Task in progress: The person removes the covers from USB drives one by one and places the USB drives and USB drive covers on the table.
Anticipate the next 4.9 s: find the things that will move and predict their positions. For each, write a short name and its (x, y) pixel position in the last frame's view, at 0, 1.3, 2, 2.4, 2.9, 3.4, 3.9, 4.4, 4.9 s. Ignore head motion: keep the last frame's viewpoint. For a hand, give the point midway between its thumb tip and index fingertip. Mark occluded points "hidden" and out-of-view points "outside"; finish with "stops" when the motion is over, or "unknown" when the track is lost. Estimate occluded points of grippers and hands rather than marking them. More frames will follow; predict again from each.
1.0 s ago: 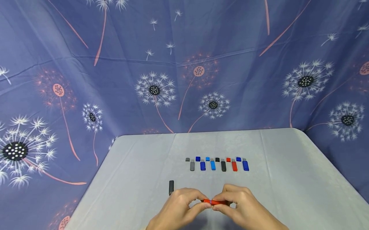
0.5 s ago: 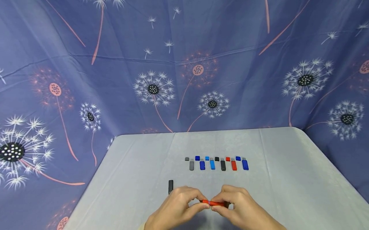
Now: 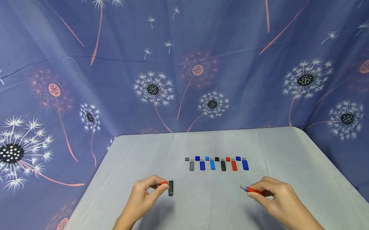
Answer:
red USB drive: (252, 190) (239, 163) (224, 158) (214, 158) (201, 157) (190, 160) (181, 162) (179, 165) (179, 165)
red USB cover: (164, 183) (175, 169) (172, 170) (168, 170) (167, 169) stops
left hand: (174, 188) (180, 171) (176, 171) (171, 171) stops
right hand: (247, 197) (243, 163) (229, 157) (219, 157) (207, 157) (194, 161) (186, 164) stops

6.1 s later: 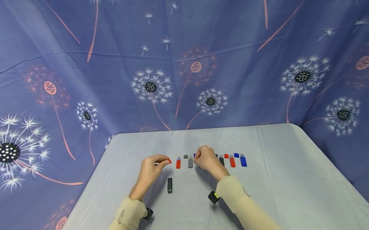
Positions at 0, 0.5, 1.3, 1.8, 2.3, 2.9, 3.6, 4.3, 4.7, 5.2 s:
left hand: (173, 162) (174, 161) (177, 158) (176, 157) (172, 169) (178, 186) (169, 184) (160, 184) stops
right hand: (199, 162) (207, 168) (210, 170) (210, 171) (216, 174) (222, 175) (202, 182) (183, 187) (175, 187) (171, 190)

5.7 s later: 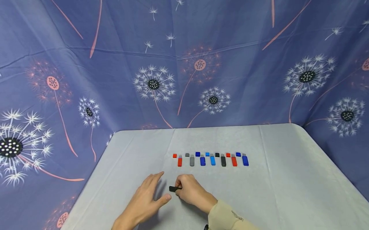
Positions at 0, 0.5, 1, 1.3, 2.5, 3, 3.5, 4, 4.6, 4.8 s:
black USB drive: (177, 190) (195, 190) (212, 186) (220, 188) stops
black USB cover: (171, 188) (189, 189) (204, 186) (210, 188) (207, 189) stops
left hand: (169, 184) (187, 188) (204, 187) (212, 189) (216, 194) (217, 196) (216, 196) (216, 198) stops
right hand: (179, 194) (196, 195) (211, 191) (218, 192) (215, 193) stops

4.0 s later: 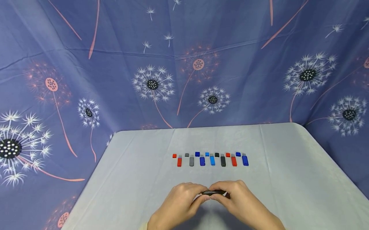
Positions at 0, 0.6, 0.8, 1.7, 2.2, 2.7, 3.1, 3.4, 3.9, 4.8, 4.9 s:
black USB drive: (217, 192) (216, 191) (217, 190) (213, 183) (211, 181) (211, 181) (212, 182) (211, 184) (215, 180) (211, 182) (211, 182)
black USB cover: (205, 192) (204, 192) (204, 191) (205, 183) (204, 179) (206, 179) (206, 179) (206, 179) (206, 179) hidden hidden
left hand: (214, 199) (212, 199) (212, 198) (209, 189) (210, 186) (210, 185) (210, 185) (211, 188) (213, 186) (209, 188) (209, 187)
right hand: (211, 197) (211, 197) (212, 196) (211, 187) (210, 182) (209, 180) (211, 182) (211, 185) (212, 182) (211, 186) (211, 186)

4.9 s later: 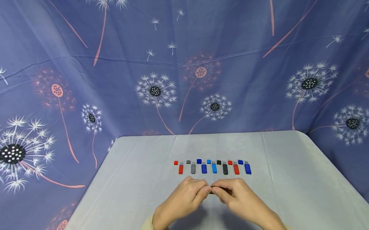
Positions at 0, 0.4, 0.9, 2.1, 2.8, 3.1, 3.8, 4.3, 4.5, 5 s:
black USB drive: (213, 190) (216, 190) (259, 170) (242, 165) (239, 163) (239, 162) (225, 158) (207, 157) (200, 156) (187, 159)
black USB cover: hidden hidden (167, 170) (167, 168) (165, 169) (163, 169) (161, 162) stops
left hand: (211, 195) (211, 197) (171, 173) (175, 169) (170, 171) (169, 170) (165, 163) (164, 159) stops
right hand: (214, 194) (216, 196) (264, 173) (247, 167) (244, 166) (242, 163) (229, 158) (211, 155) (204, 155) (190, 158)

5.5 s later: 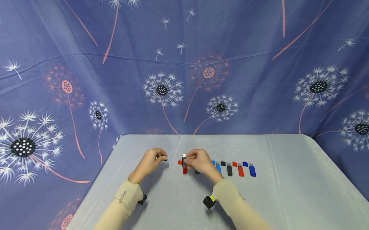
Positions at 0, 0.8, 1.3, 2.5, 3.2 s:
black USB drive: (184, 161) (180, 164) (178, 165) (174, 168) hidden
right hand: (188, 160) (183, 163) (181, 164) (177, 168) unknown

